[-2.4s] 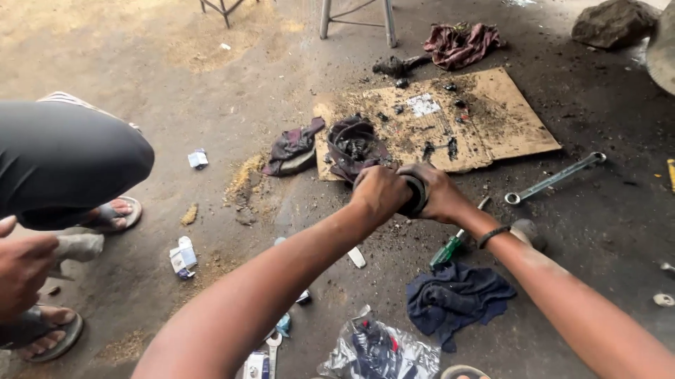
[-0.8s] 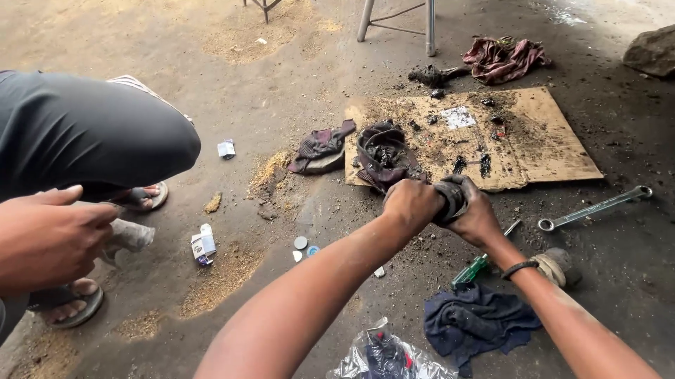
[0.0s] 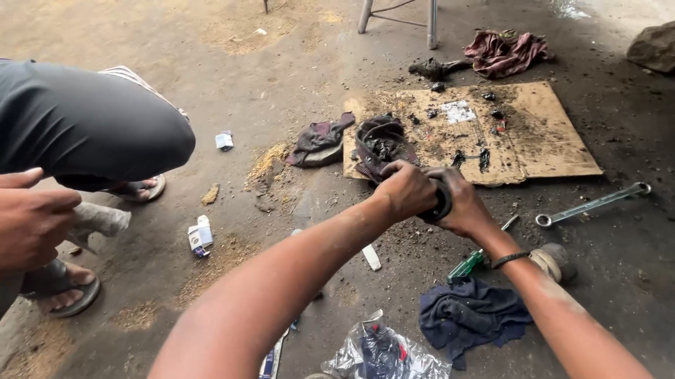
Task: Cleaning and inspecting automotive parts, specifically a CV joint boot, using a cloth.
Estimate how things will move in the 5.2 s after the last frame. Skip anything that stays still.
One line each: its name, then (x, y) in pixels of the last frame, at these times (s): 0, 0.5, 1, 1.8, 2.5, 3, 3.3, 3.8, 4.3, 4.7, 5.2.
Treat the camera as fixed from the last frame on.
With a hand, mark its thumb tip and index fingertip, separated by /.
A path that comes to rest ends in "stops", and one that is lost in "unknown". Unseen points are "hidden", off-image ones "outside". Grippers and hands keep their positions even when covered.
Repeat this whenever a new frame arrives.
black rubber CV joint boot: (438, 200) (443, 190) (435, 186) (427, 190) (471, 176) (467, 180) (467, 183) (462, 193) (446, 206) (436, 210) (439, 195)
left hand: (416, 192)/(406, 187) (422, 196)/(421, 199) (407, 194)/(404, 192) (436, 219)/(436, 204) (385, 188)/(386, 169) (381, 203)/(373, 204) (410, 196)/(416, 181) (438, 199)/(442, 197) (426, 225)/(424, 221) (421, 222)/(415, 219) (419, 205)/(414, 198)
right hand: (417, 216)/(425, 175) (420, 208)/(444, 171) (420, 206)/(431, 164) (415, 206)/(436, 172) (449, 193)/(473, 161) (453, 196)/(470, 160) (455, 200)/(469, 161) (448, 213)/(459, 176) (443, 220)/(445, 187) (432, 232)/(436, 174) (435, 214)/(439, 174)

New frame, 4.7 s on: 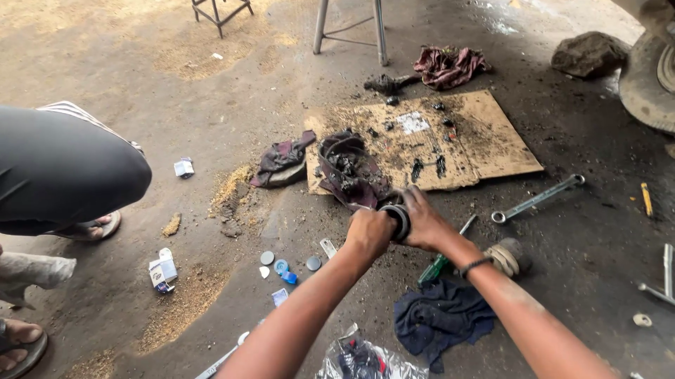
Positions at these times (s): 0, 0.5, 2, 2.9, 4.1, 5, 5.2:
black rubber CV joint boot: (397, 221) (398, 206) (422, 187) (399, 243) (407, 296) stops
navy blue cloth: (441, 318) (441, 318) (441, 318) (441, 318) (329, 228) (348, 200) (324, 209)
left hand: (384, 233)/(379, 231) (380, 218)/(375, 212) (333, 225)/(332, 227) (365, 357)/(355, 275) (333, 232)/(331, 171) (327, 184)/(306, 152) (353, 184)/(320, 138)
right hand: (395, 243)/(393, 186) (396, 225)/(396, 186) (399, 214)/(408, 189) (379, 248)/(387, 240) (422, 299)/(395, 254) (396, 183)/(398, 158) (337, 221)/(340, 183)

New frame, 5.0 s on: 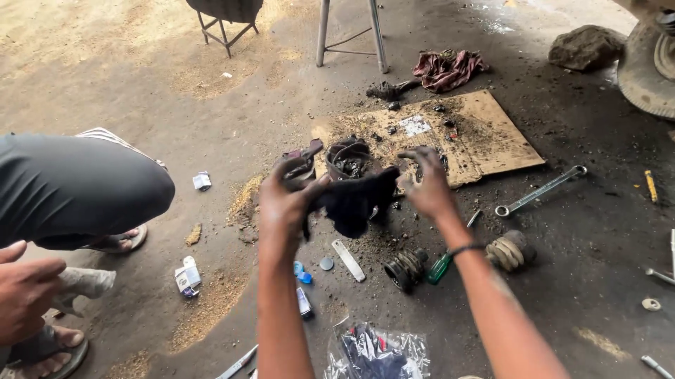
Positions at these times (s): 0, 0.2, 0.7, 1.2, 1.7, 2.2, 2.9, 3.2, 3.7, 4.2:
navy blue cloth: (353, 200) (331, 209) (326, 195) (416, 191) (413, 188) (459, 189) (473, 164) (424, 163) (359, 178) (355, 225)
left hand: (330, 182)/(310, 154) (354, 180)/(322, 141) (286, 192)/(246, 143) (368, 189)/(312, 151) (368, 192)/(341, 123) (416, 191)/(389, 128) (436, 184)/(400, 119) (360, 136)/(333, 103) (304, 172)/(304, 152) (283, 202)/(259, 180)
right hand: (398, 180)/(398, 156) (343, 218)/(344, 182) (367, 184)/(363, 174) (401, 139)/(391, 155) (451, 203)/(423, 158) (441, 135)/(438, 143) (491, 105)/(478, 107) (517, 152)/(507, 123) (402, 203)/(384, 192) (388, 196)/(352, 206)

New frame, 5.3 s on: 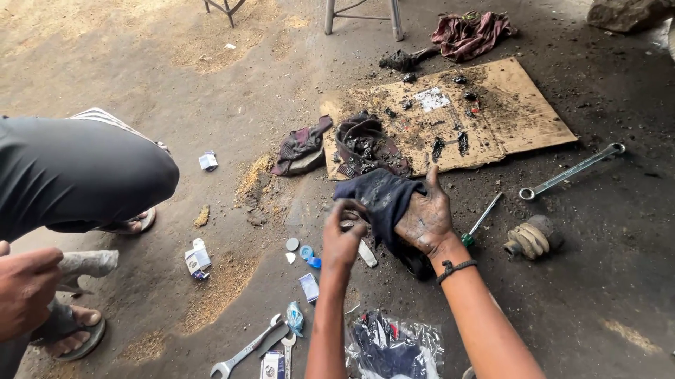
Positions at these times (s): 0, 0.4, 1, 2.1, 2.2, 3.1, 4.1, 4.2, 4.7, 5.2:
navy blue cloth: (382, 202) (412, 195) (426, 190) (432, 226) (448, 239) (421, 208) (428, 203) (423, 195) (456, 176) (391, 196)
left hand: (365, 229)/(364, 211) (343, 186)/(343, 165) (357, 181)/(356, 187) (427, 212)/(441, 102) (429, 207)/(445, 103) (405, 212)/(403, 174) (390, 182)/(423, 174) (420, 187)/(426, 181) (387, 221)/(403, 213) (368, 173)/(381, 162)
right hand: (436, 164)/(377, 173) (471, 158)/(411, 167) (457, 172)/(442, 166) (456, 176)/(421, 168) (420, 196)/(384, 167) (428, 216)/(425, 210) (412, 176)/(408, 181) (417, 183)/(418, 192) (421, 173)/(421, 171) (435, 169)/(431, 157)

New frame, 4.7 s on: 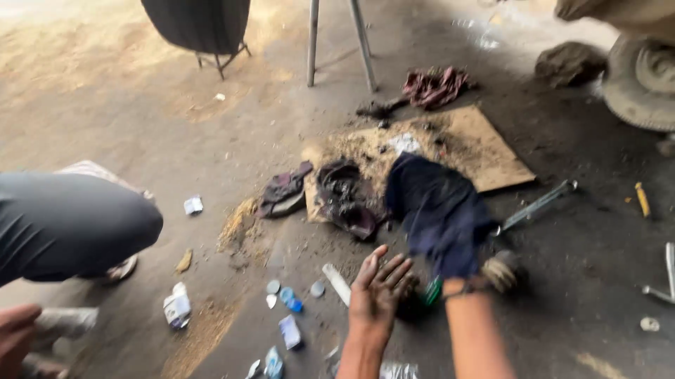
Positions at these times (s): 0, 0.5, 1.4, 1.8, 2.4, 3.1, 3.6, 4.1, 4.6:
black rubber CV joint boot: (411, 299) (411, 299) (417, 270) (438, 239) (420, 208) (418, 206) (381, 190) (422, 155) (409, 189)
navy blue cloth: (438, 211) (374, 233) (383, 276) (410, 246) (387, 245) (393, 223) (378, 248) (326, 189) (386, 206)
left hand: (371, 257)/(387, 249) (350, 213)/(362, 201) (392, 276)/(384, 237) (416, 239)/(412, 217) (407, 217)/(409, 208) (382, 215)/(393, 172) (374, 217)/(381, 210) (332, 176)/(322, 144) (381, 176)/(384, 155)
right hand: (405, 208)/(405, 206) (415, 206)/(411, 194) (438, 298)/(409, 254) (452, 268)/(437, 241) (429, 226)/(406, 186) (431, 235)/(414, 188) (397, 171)/(378, 154) (412, 197)/(400, 129) (425, 230)/(401, 195)

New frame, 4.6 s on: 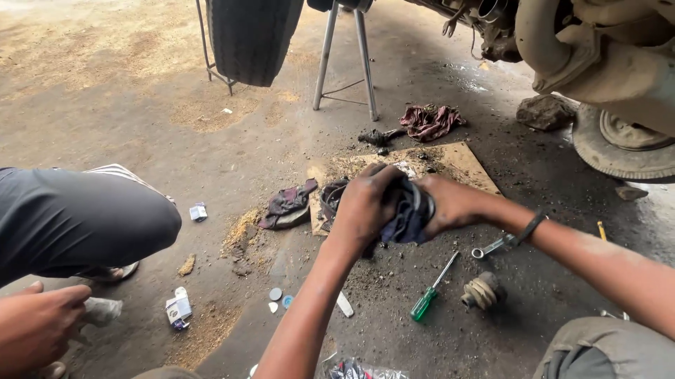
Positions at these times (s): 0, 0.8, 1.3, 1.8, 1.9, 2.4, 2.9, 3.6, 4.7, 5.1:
black rubber CV joint boot: (419, 203) (432, 181) (425, 202) (430, 205) (429, 203) (426, 185) (450, 200) (456, 234) (455, 215) (443, 218)
navy blue cloth: (399, 216) (353, 254) (408, 208) (410, 217) (418, 226) (410, 211) (385, 182) (438, 246) (378, 285) (377, 296)
left hand: (396, 190)/(400, 174) (351, 236)/(360, 235) (390, 227)/(412, 199) (388, 233)/(406, 210) (402, 242)/(413, 213) (366, 189)/(372, 184) (389, 206)/(377, 184) (436, 234)/(445, 217) (386, 319)/(379, 315) (382, 338)/(370, 325)
right hand: (425, 239)/(406, 209) (421, 203)/(419, 169) (424, 233)/(401, 193) (434, 232)/(417, 194) (427, 229)/(418, 193) (442, 182)/(427, 156) (439, 232)/(434, 188) (471, 281)/(462, 262) (442, 246)/(443, 201) (431, 245)/(438, 205)

